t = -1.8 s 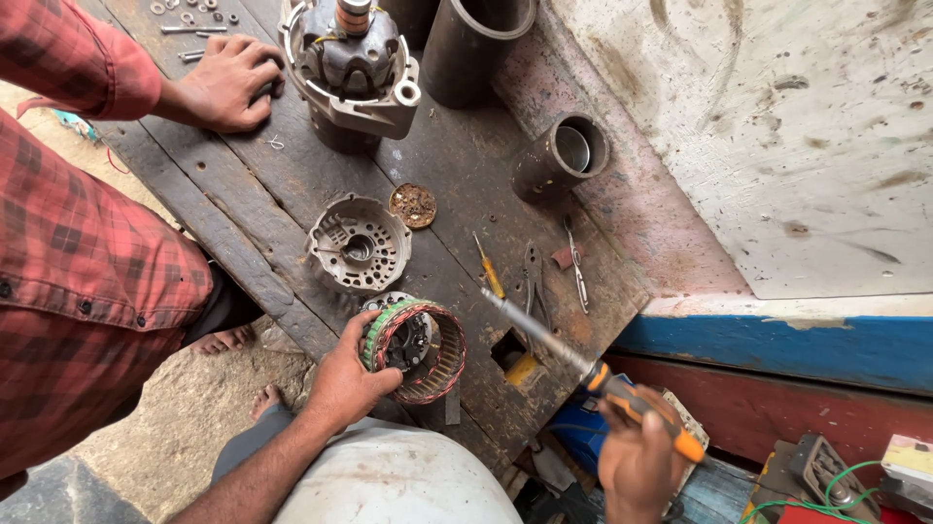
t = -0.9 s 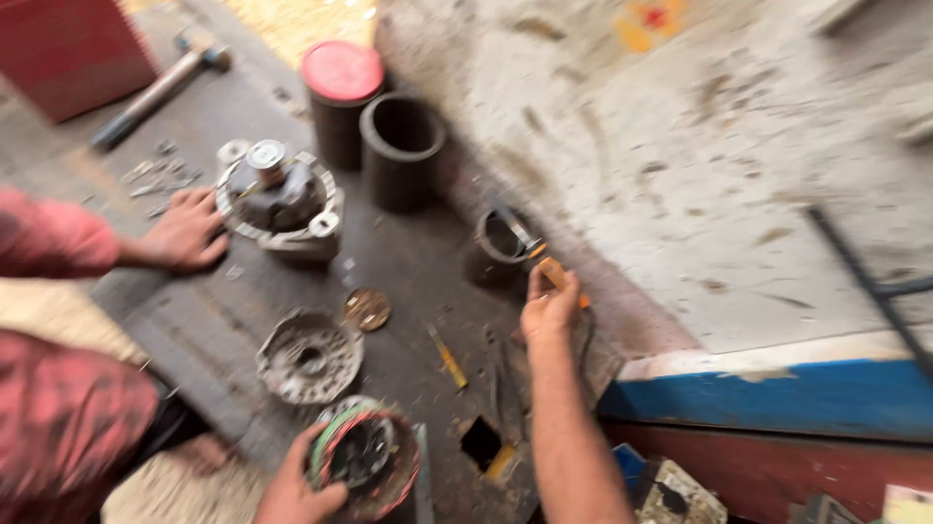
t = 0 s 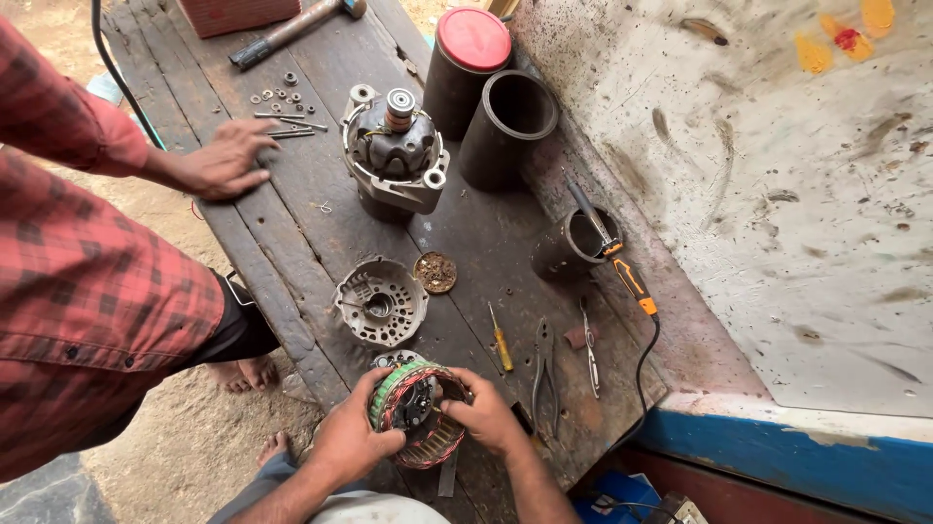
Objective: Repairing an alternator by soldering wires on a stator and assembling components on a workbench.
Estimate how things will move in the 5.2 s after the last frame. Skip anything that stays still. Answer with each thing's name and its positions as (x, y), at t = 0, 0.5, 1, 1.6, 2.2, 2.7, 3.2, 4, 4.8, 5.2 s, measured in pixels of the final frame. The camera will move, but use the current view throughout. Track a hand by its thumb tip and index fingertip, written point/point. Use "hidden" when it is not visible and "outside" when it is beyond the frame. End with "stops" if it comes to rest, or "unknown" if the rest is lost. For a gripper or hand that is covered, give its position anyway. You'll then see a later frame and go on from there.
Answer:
right hand: (446, 403)/(439, 372) (444, 396)/(434, 378) (461, 358)/(439, 370) (443, 381)/(431, 370) (440, 374)/(429, 371) (444, 335)/(419, 362) (431, 373)/(422, 359) stops

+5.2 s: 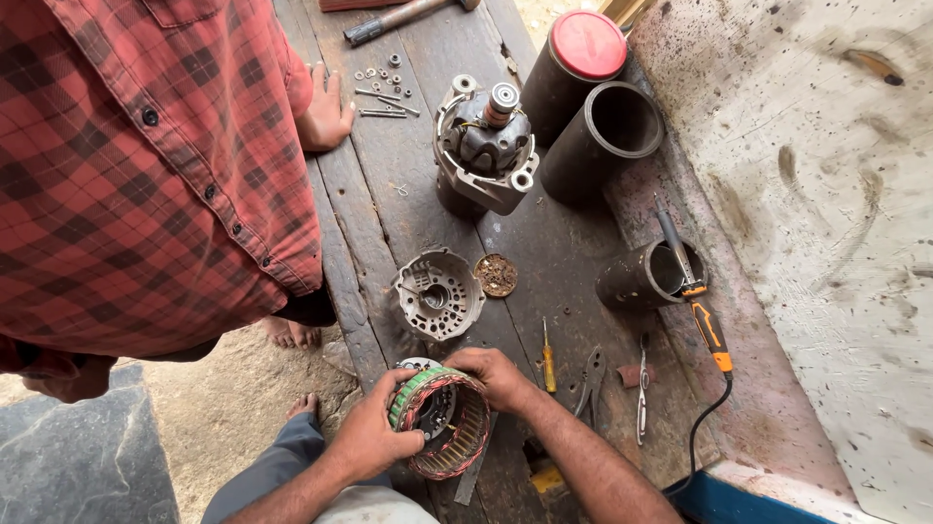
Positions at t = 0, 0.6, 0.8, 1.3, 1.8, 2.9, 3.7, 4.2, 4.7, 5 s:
green stator with copper windings: (440, 422) (440, 424) (437, 421) (436, 421) (434, 422) (428, 421) stops
right hand: (448, 385)/(442, 371) (450, 389)/(442, 370) (450, 390)/(440, 369) (447, 387)/(440, 369) (446, 388)/(441, 369) (479, 385)/(458, 374) (454, 393)/(448, 375) (459, 399)/(449, 372) (459, 394)/(445, 376) (501, 383)/(479, 366)

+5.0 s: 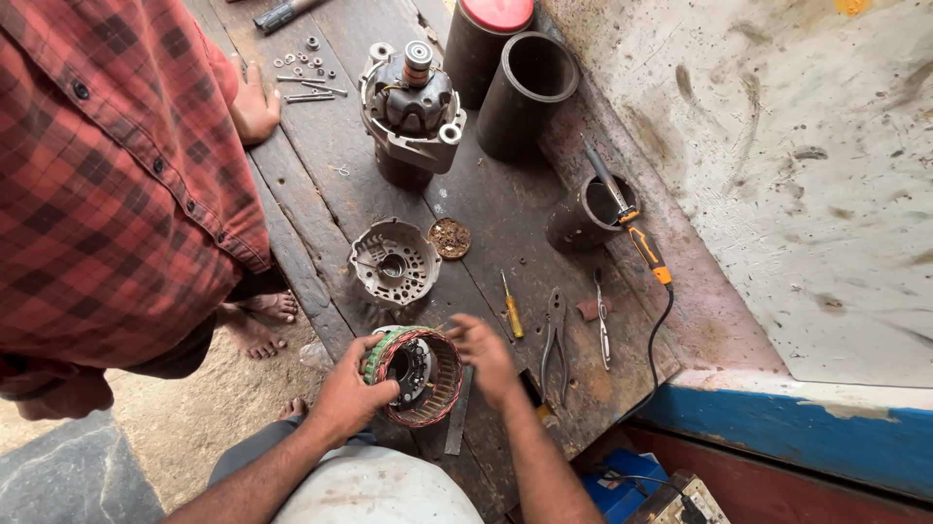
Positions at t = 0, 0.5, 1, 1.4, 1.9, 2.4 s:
orange and black soldering iron: (628, 217) (628, 217) (628, 217) (628, 217) (629, 219) (585, 401)
right hand: (477, 325)/(456, 318) (631, 267)/(601, 257) (573, 274)/(553, 263) (666, 255)/(636, 249) (663, 240)/(633, 233) (627, 429)/(614, 405)

